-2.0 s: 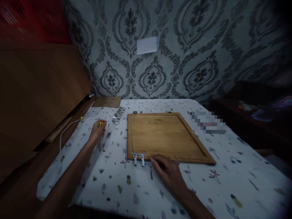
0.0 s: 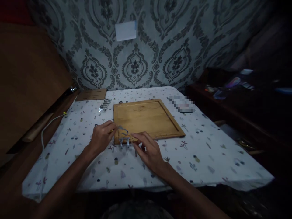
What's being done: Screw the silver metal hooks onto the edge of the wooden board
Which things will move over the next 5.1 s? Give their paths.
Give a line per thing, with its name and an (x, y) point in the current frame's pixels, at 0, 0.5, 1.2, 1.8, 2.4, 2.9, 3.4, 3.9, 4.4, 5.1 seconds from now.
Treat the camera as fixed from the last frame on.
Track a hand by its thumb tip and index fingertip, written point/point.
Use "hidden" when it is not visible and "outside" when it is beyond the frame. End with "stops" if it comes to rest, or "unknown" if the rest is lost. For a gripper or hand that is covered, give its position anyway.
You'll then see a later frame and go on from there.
yellow and black screwdriver: hidden (121, 154) (119, 137) (113, 139) (106, 141) stops
silver metal hook: (123, 130) (133, 163) (137, 141) (134, 141) stops
left hand: (115, 128)/(115, 133) (131, 163)/(127, 161) (123, 135)/(127, 136) (123, 138)/(130, 137) (123, 137)/(130, 138) (122, 137)/(129, 137) (122, 138)/(129, 137) (121, 138)/(130, 138) (123, 138)/(131, 139) (123, 142)/(130, 141)
right hand: (134, 142)/(129, 137) (137, 175)/(132, 169) (134, 145)/(136, 149) (133, 147)/(133, 151) stops

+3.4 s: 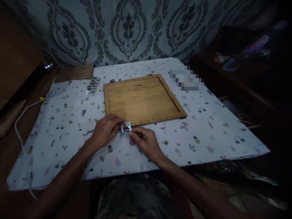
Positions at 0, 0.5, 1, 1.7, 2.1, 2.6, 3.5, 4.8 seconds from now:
yellow and black screwdriver: (95, 130) (95, 130) (95, 130) (97, 131) (97, 132) (97, 131) (97, 131) (125, 117)
left hand: (116, 124)/(124, 123) (115, 124)/(125, 123) (117, 124)/(126, 124) (118, 128)/(126, 127) (117, 128)/(125, 127) (116, 128)/(126, 126) (116, 126)/(126, 126) (126, 91)/(130, 94)
right hand: (129, 133)/(127, 136) (129, 133)/(128, 137) (129, 133)/(128, 137) (129, 133)/(128, 137) (129, 134)/(127, 136) (136, 131)/(129, 128) (138, 134)/(130, 126) (135, 133)/(128, 127)

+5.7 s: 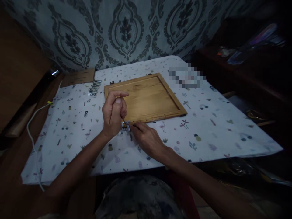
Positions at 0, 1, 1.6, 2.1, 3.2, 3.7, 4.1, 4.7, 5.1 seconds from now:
yellow and black screwdriver: (121, 117) (124, 111) (129, 110) (144, 105) (135, 120) (143, 110) (144, 112) (142, 115) (141, 115)
left hand: (122, 95)/(127, 97) (115, 111)/(115, 105) (130, 132)/(125, 124) (129, 131)/(125, 124) (131, 134)/(129, 121) (129, 132)/(126, 123) stops
right hand: (135, 130)/(128, 126) (121, 116)/(125, 121) (121, 116)/(128, 121) (134, 108)/(137, 112) (125, 123)/(133, 128) (139, 107)/(140, 112) (141, 110)/(143, 113) (137, 114)/(138, 113) (135, 115)/(137, 114)

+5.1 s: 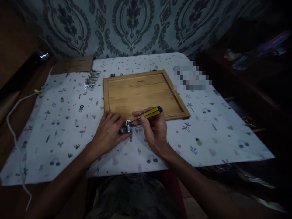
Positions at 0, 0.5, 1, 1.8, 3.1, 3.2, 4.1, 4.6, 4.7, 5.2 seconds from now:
yellow and black screwdriver: (146, 116) (145, 119) (147, 125) (148, 126) (149, 126) (149, 126) (148, 126) (149, 127) (148, 126) (146, 125)
left hand: (129, 133)/(126, 124) (130, 133)/(127, 123) (130, 132)/(126, 123) (132, 131)/(126, 123) (132, 132)/(127, 123) (132, 132)/(127, 123) (133, 132)/(126, 122) (133, 134)/(126, 121) (134, 136)/(126, 119) (115, 124)/(112, 116)
right hand: (140, 115)/(141, 113) (138, 120)/(137, 117) (140, 127)/(139, 120) (141, 126)/(140, 121) (142, 126)/(141, 120) (142, 126)/(140, 120) (141, 126)/(139, 121) stops

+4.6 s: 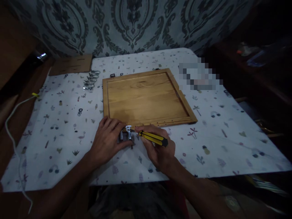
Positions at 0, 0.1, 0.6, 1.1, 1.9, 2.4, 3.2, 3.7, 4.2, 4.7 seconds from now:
left hand: (134, 140)/(126, 126) (134, 143)/(126, 124) (114, 131)/(111, 121) (73, 107)/(79, 102) (78, 101)/(83, 101) (80, 104)/(84, 105) (79, 104)/(82, 105) (109, 118)/(110, 117) (126, 128)/(127, 129) (127, 128)/(127, 130)

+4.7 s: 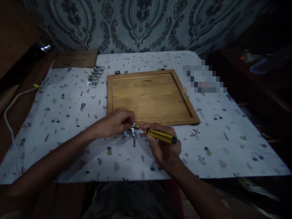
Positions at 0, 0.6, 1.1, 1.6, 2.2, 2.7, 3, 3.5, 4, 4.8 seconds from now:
left hand: (131, 126)/(131, 127) (134, 125)/(132, 128) (109, 110)/(107, 114) (86, 100)/(89, 97) (81, 98)/(87, 96) (85, 96)/(89, 97) (83, 96)/(87, 97) (82, 99)/(85, 98) (82, 100)/(85, 100) (130, 123)/(129, 122)

